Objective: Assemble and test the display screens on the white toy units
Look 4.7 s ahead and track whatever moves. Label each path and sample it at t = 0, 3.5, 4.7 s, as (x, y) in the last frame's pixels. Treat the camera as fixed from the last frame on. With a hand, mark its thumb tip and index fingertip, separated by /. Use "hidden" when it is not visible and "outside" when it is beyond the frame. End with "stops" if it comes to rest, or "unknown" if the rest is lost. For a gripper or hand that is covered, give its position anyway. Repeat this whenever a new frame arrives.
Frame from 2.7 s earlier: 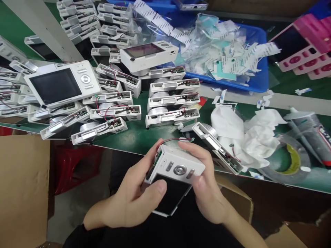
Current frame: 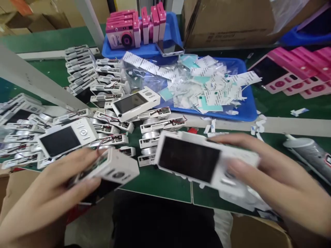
white toy camera with red wire: (106, 176) (108, 153) (108, 153)
white toy camera with black screen: (206, 163) (167, 132) (167, 132)
white toy camera with green screen tab: hidden outside (161, 189)
left hand: (92, 182)/(97, 157) (155, 223)/(181, 206) (165, 199)/(158, 178)
right hand: (216, 154)/(202, 143) outside/(209, 227) (176, 181)/(168, 178)

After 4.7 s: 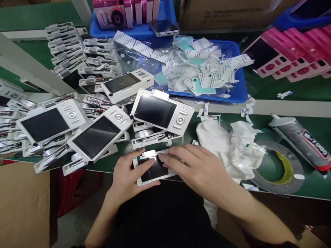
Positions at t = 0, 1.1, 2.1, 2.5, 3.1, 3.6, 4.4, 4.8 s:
white toy camera with green screen tab: (154, 167) (158, 168) (150, 170) stops
left hand: (159, 178)/(152, 160) (155, 177)/(151, 161) (147, 178)/(145, 162) (146, 179)/(143, 163) stops
right hand: (169, 159)/(161, 158) (205, 140)/(202, 143) (192, 149)/(196, 152) (192, 158)/(187, 153) (185, 156)/(186, 160) (201, 161)/(199, 166) (195, 161)/(197, 163) (196, 162)/(199, 165)

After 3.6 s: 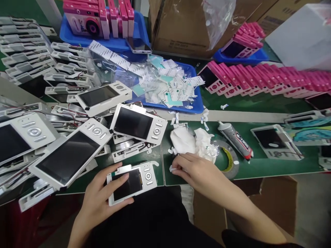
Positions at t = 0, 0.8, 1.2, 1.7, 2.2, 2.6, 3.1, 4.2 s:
right hand: (177, 165)/(176, 170) (172, 166)/(174, 167) (173, 166)/(176, 168) (182, 152)/(187, 156) (169, 124)/(170, 124) (183, 117)/(179, 116) (176, 122)/(177, 121) (259, 31)/(259, 26)

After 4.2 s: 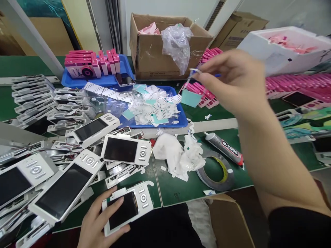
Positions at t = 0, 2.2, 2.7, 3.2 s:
smooth white wiping cloth: (170, 153) (170, 153) (177, 148) (183, 139)
right hand: (194, 79)/(194, 75) (183, 97)/(186, 79) (187, 146)/(183, 148) (232, 138)/(218, 136)

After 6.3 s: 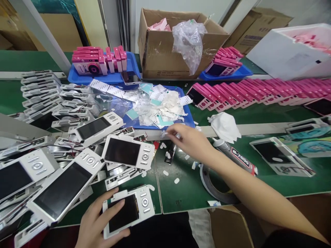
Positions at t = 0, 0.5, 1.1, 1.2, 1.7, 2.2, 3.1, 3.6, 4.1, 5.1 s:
right hand: (167, 135)/(165, 135) (179, 120)/(175, 122) (161, 147)/(163, 145) (159, 149)/(163, 146) (180, 117)/(182, 121) (167, 142)/(168, 140) (170, 160)/(170, 158) (171, 162)/(170, 163) (171, 163)/(170, 162) (170, 159)/(167, 159)

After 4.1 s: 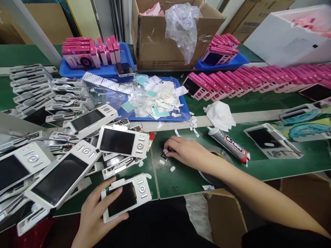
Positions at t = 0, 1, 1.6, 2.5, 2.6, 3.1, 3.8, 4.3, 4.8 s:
left hand: (124, 207)/(120, 188) (125, 208)/(120, 188) (124, 211)/(119, 193) stops
right hand: (167, 152)/(166, 151) (165, 148)/(163, 148) (165, 132)/(163, 134) (147, 163)/(141, 165) (146, 163)/(141, 165) (145, 163)/(145, 164) (142, 164)/(142, 168) (183, 96)/(175, 97) (152, 167)/(153, 165)

